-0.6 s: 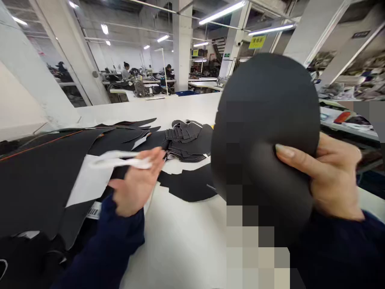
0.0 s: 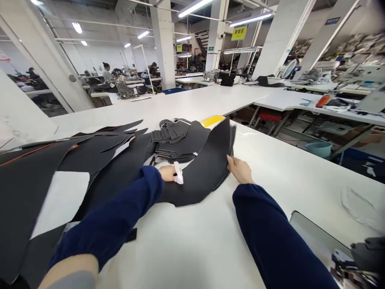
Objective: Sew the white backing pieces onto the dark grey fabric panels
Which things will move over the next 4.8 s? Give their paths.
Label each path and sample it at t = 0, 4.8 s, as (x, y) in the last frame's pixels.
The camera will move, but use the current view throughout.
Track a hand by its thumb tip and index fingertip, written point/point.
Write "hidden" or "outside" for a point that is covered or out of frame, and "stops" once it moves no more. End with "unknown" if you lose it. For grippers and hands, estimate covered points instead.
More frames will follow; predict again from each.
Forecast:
stack of curved dark grey fabric pieces: (202, 173) (198, 163)
white fabric tie strip: (179, 173) (243, 138)
grey panel with white backing and orange trim: (39, 181) (75, 199)
left hand: (179, 178)/(179, 174) (44, 190)/(51, 180)
right hand: (231, 156)/(231, 161) (203, 174)/(200, 169)

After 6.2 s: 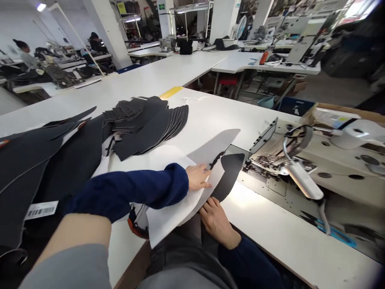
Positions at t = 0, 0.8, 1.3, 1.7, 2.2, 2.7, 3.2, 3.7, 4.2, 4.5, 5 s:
curved dark grey fabric piece: (226, 178) (225, 200) (219, 197) (219, 196) (220, 197) (234, 202) (237, 202) (236, 209) (238, 201) stops
grey panel with white backing and orange trim: (180, 185) (204, 188) (199, 185) (199, 184) (201, 185) (214, 188) (215, 188) (215, 182) (221, 171) (224, 166) (222, 168)
left hand: (212, 186)/(210, 174) (232, 178)/(232, 164) (225, 179)/(227, 166) (226, 179)/(227, 166) (227, 179)/(228, 166) (242, 183)/(243, 170) (245, 186)/(241, 179) (233, 207)/(238, 196) (240, 192)/(244, 184) (244, 185)/(248, 177) (236, 197)/(241, 192)
right hand: (201, 211)/(199, 212) (210, 210)/(202, 209) (198, 215)/(196, 212) (198, 214)/(195, 209) (199, 214)/(197, 212) (213, 214)/(209, 213) (210, 220)/(207, 211) (211, 232)/(209, 218) (216, 215)/(214, 200) (211, 211)/(208, 198) (205, 215)/(201, 203)

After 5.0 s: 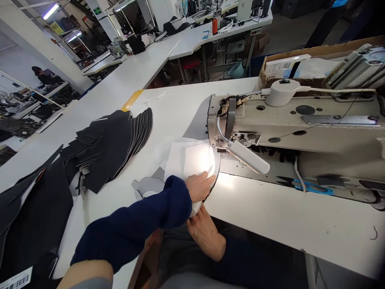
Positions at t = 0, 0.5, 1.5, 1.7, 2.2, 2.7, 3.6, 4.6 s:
curved dark grey fabric piece: (212, 189) (208, 183) (215, 168) (216, 165) hidden hidden hidden hidden
grey panel with white backing and orange trim: (191, 162) (193, 153) (194, 159) (191, 151) (191, 148) (191, 144) (192, 145) (193, 138)
left hand: (209, 188)/(215, 179) (212, 169)/(217, 166) (181, 143)/(185, 139) (205, 171)/(213, 165) (206, 176)/(213, 169) (210, 167)/(218, 159) (209, 173)/(216, 168) (211, 169)/(216, 164)
right hand: (187, 216)/(180, 205) (182, 211)/(185, 197) (201, 190)/(197, 197) (196, 188)/(194, 198) (185, 217)/(187, 192) (176, 210)/(185, 190) (184, 209)/(190, 191) (191, 197)/(198, 178)

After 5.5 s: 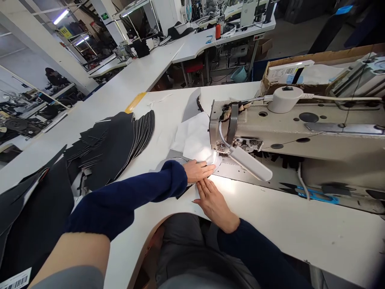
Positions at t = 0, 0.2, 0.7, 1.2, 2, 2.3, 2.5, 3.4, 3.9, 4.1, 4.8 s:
curved dark grey fabric piece: (182, 193) (185, 191) (195, 189) (204, 192) (206, 188) (204, 190) (204, 189) (203, 186) (204, 179) (205, 176) (206, 172)
grey panel with white backing and orange trim: (194, 141) (194, 139) (191, 140) (187, 141) (185, 143) (184, 142) (183, 141) (185, 139) (187, 135) stops
left hand: (206, 173)/(211, 172) (208, 170)/(214, 169) (209, 167)/(214, 165) (210, 173)/(215, 162) (209, 167)/(216, 165) (210, 166)/(216, 165) (211, 166)/(216, 165) (214, 166)/(216, 163) (216, 159)/(218, 157) (215, 157)/(216, 155) (215, 156)/(217, 155)
right hand: (193, 198)/(197, 182) (196, 196)/(200, 180) (203, 193)/(207, 176) (212, 185)/(214, 175) (211, 188)/(211, 176) (208, 191)/(208, 179) (208, 190)/(208, 177) (204, 192)/(205, 176) (204, 184)/(206, 170) (205, 181)/(207, 169) (208, 178)/(210, 166)

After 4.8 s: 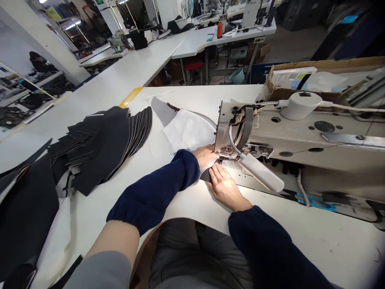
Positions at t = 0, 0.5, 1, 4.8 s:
left hand: (216, 158)/(218, 158) (215, 157)/(217, 152) (211, 156)/(213, 152) outside
right hand: (209, 182)/(210, 169) (210, 183)/(207, 177) (218, 186)/(215, 185) unknown

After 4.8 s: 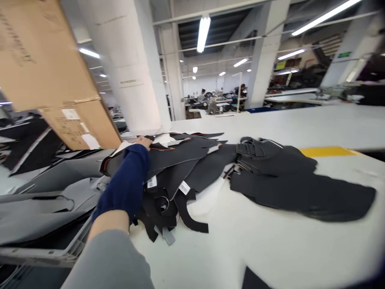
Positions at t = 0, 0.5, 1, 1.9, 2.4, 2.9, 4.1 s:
grey panel with white backing and orange trim: (162, 157) (157, 161) (197, 180) (290, 224) outside outside outside
left hand: (153, 147)/(152, 145) (168, 144)/(166, 143) unknown

